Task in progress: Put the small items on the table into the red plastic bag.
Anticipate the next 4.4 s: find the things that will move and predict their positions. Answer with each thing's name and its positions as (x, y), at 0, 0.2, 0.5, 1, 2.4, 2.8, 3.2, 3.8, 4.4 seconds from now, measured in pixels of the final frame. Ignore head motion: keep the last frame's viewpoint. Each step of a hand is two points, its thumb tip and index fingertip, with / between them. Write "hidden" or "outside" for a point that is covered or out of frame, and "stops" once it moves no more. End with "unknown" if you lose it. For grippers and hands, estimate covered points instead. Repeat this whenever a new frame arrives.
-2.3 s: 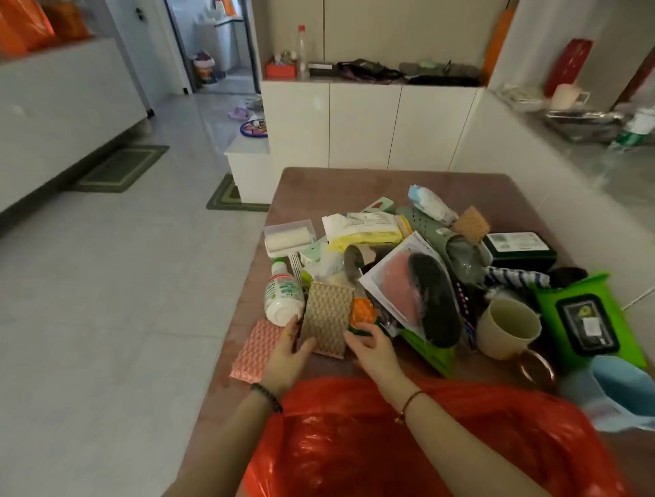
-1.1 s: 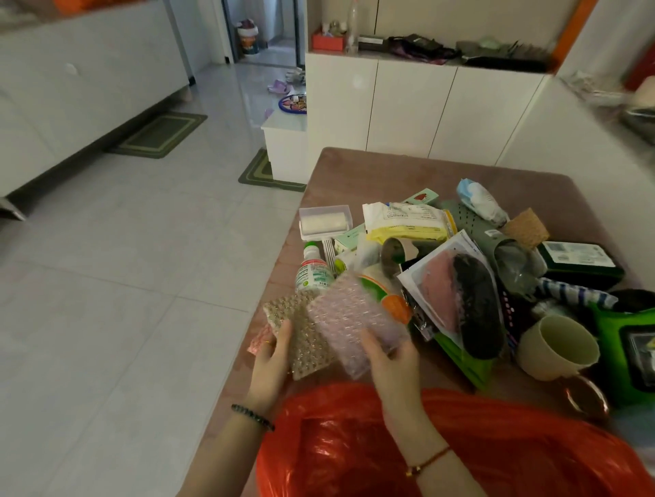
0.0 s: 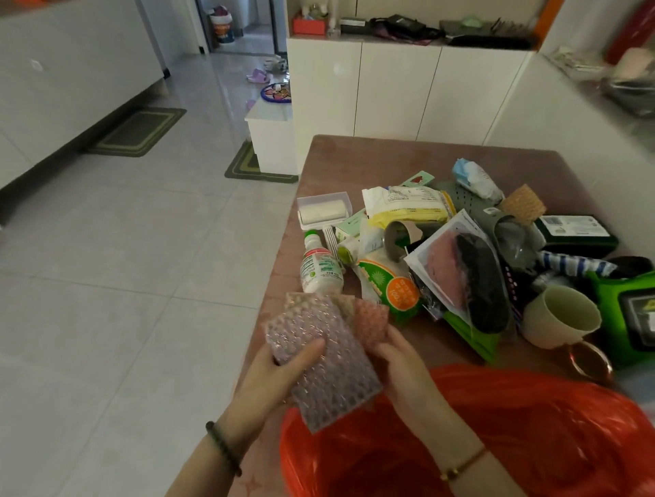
tan scouring sponge: (317, 301) (387, 332) (424, 458) (383, 388) hidden hidden hidden hidden hidden
purple scouring sponge: (322, 361) (391, 412) (482, 461) (354, 428) (376, 412) stops
packaged black eye mask: (483, 282) (483, 282) (483, 282) (483, 282) (389, 257) (357, 275) (352, 319) (321, 331) (371, 356)
pink face mask packet: (442, 263) (442, 263) (442, 263) (442, 263) (476, 266) (473, 268) (416, 306) (354, 299) (366, 287)
packaged black eye mask: hidden hidden hidden hidden hidden hidden (491, 249) (463, 258) (440, 322)
red plastic bag: (471, 436) (471, 436) (482, 465) (460, 445) (438, 410) stops
left hand: (328, 344)/(321, 329) (387, 382)/(366, 338) (357, 419)/(342, 356) (346, 356)/(339, 343) (407, 256)/(416, 253) (371, 266)/(371, 257) (398, 276)/(424, 279) (349, 301)/(342, 287) (399, 305)/(421, 304)
right hand: (365, 339)/(352, 318) (381, 380)/(390, 341) (469, 434)/(463, 401) (352, 395)/(373, 378) (460, 294)/(474, 258) (483, 298)/(474, 266) (446, 342)/(435, 305) (429, 311)/(456, 256) (459, 375)/(431, 344)

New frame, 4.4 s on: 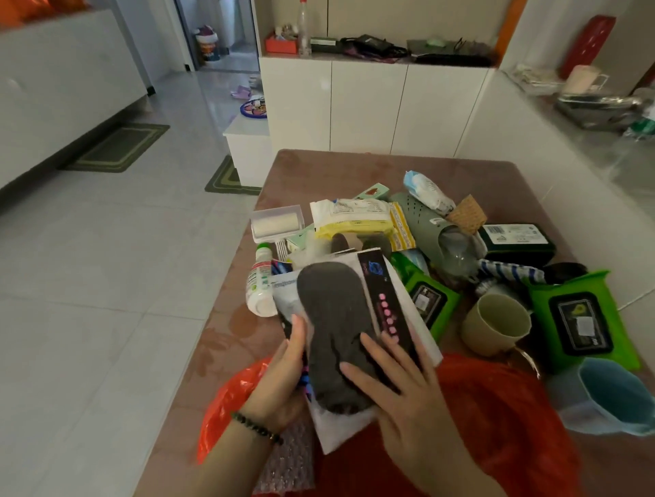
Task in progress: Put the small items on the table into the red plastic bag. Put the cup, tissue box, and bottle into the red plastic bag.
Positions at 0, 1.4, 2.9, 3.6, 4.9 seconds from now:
packaged black eye mask: (297, 369) outside hidden hidden hidden
pink face mask packet: (290, 299) hidden hidden hidden (327, 404)
packaged black eye mask: (340, 333) (363, 439) (361, 420) stops
cream mug with ring handle: (495, 325) (495, 325) (459, 429) (467, 401) (467, 401)
light blue plastic cup: (599, 397) (599, 397) (599, 397) (591, 390) (471, 471)
red plastic bag: (394, 436) (394, 436) (346, 418) (343, 419) (352, 427)
left hand: (310, 317)/(340, 315) (343, 432)/(354, 413) (410, 341)/(418, 324) (425, 350)/(430, 325) outside/(461, 492)
right hand: (367, 386)/(341, 356) (385, 441)/(392, 421) (465, 423)/(454, 368) (579, 381)/(617, 353) outside/(563, 476)

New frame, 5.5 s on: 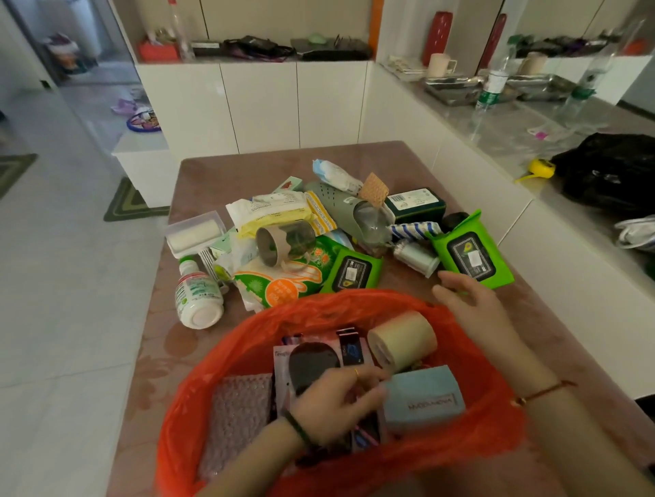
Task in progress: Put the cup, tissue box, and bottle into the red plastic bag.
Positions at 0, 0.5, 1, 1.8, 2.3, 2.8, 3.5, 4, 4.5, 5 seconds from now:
green wet wipes pack: (353, 273) (353, 272) (364, 241) (311, 354) (302, 353) stops
green wet wipes pack: (473, 255) (473, 255) (473, 255) (473, 255) (473, 255) (469, 257) (474, 293) (315, 396) (322, 417) (319, 412)
red plastic bag: (338, 395) (338, 395) (338, 395) (349, 395) (343, 382) stops
left hand: (389, 386)/(396, 374) (334, 251)/(327, 261) (347, 238)/(338, 236) (264, 328)/(267, 315) (405, 278)/(401, 255) (468, 270)/(456, 258) (507, 320)/(443, 279) (296, 376)/(286, 368) (290, 383)/(284, 365) (203, 284)/(179, 286)
right hand: (432, 288)/(434, 274) (353, 260)/(368, 270) (371, 224)/(376, 223) (308, 355)/(321, 354) (483, 295)/(485, 283) (468, 269)/(477, 252) (535, 285)/(470, 270) (326, 394)/(323, 398) (319, 432)/(307, 443) (199, 270)/(214, 266)

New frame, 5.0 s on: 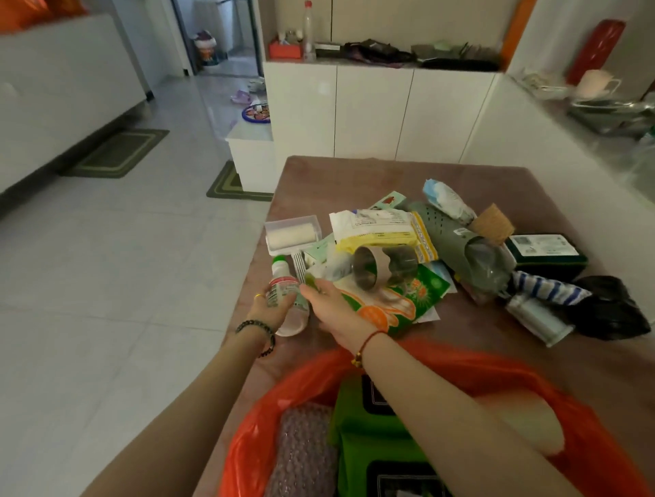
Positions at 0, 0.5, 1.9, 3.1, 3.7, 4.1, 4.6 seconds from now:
white bottle with green cap: (287, 300) (293, 304) (321, 349) stops
clear cup with beige rim: (384, 266) (384, 266) (378, 267) (464, 434) (467, 378) (480, 377) (480, 377)
green and orange glove packet: (394, 302) (394, 302) (394, 302) (394, 302) (394, 302) (394, 302) (401, 283)
red plastic bag: (420, 430) (420, 430) (420, 430) (394, 424) (391, 431) (403, 417) (417, 386)
left hand: (296, 293)/(271, 287) (302, 322)/(279, 290) (304, 260)/(304, 254) (456, 325)/(463, 316) (478, 360)/(475, 351) (472, 344)/(475, 332) (390, 267)/(377, 257)
right hand: (298, 281)/(309, 276) (277, 291)/(293, 281) (375, 284)/(380, 266) (503, 444)/(454, 366) (489, 366)/(507, 366) (562, 372)/(556, 363) (472, 260)/(461, 270)

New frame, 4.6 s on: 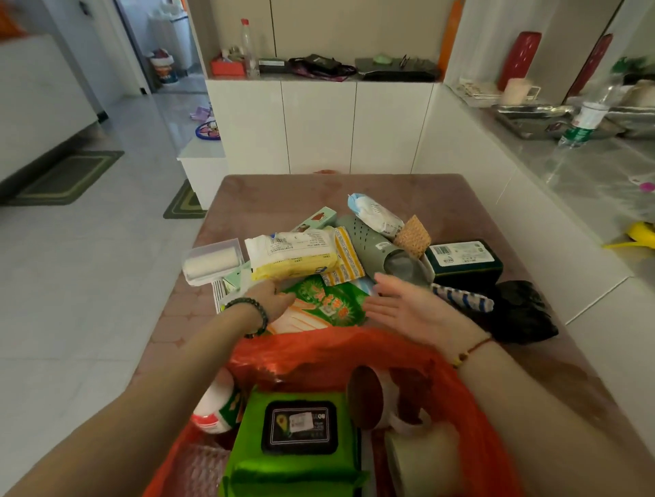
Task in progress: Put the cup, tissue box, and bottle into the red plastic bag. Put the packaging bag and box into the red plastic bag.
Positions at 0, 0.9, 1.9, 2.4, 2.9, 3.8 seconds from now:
green and orange glove packet: (319, 305) (353, 286) hidden hidden (259, 447) (259, 447)
yellow and white baby wipes pack: (292, 253) (292, 253) (292, 253) (292, 253) (292, 253) (322, 266)
red plastic bag: (327, 420) (327, 420) hidden hidden (285, 468) (300, 420)
left hand: (297, 293)/(289, 281) (347, 284)/(344, 273) unknown
right hand: (368, 281)/(369, 290) (358, 270)/(360, 260) unknown

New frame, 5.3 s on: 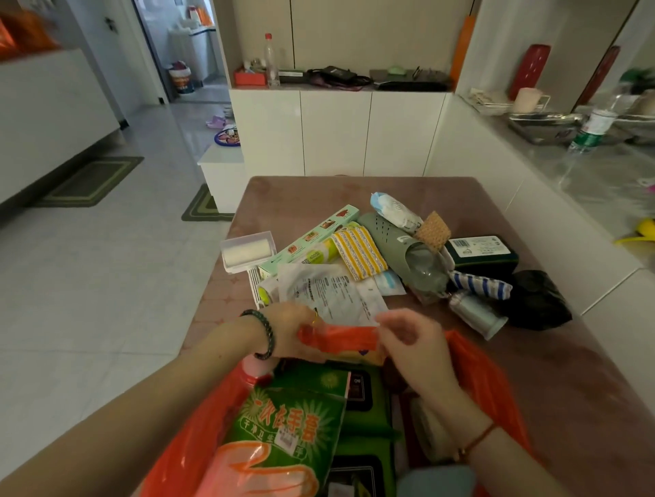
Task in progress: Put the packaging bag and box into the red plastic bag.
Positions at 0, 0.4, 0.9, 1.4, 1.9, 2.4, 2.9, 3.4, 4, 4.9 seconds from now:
white printed pouch: (333, 295) (333, 285) (353, 259) (315, 226) (258, 236) (308, 235) (319, 335) hidden hidden hidden
blue disposable glove packet: (388, 284) (388, 284) (388, 284) (388, 284) (328, 269) (399, 217) (404, 330) (395, 444) (393, 493) (389, 381)
red plastic bag: (343, 420) (323, 381) (323, 381) (323, 381) (323, 381) (323, 381) (323, 381) (348, 437) (359, 438) (363, 365)
left hand: (329, 351)/(326, 336) (319, 273)/(311, 260) (346, 296)/(335, 233) (305, 233)/(303, 224) (252, 228)/(246, 231) (311, 225)/(310, 221) (314, 310)/(363, 317) outside outside/(414, 455) (404, 272)/(407, 260)
right hand: (376, 328)/(371, 318) (359, 300)/(372, 298) (357, 289)/(352, 275) (367, 214)/(359, 215) (360, 261)/(351, 262) (437, 207)/(425, 215) (412, 328)/(407, 313) (402, 455)/(405, 439) (470, 415)/(500, 385) (488, 252)/(500, 243)

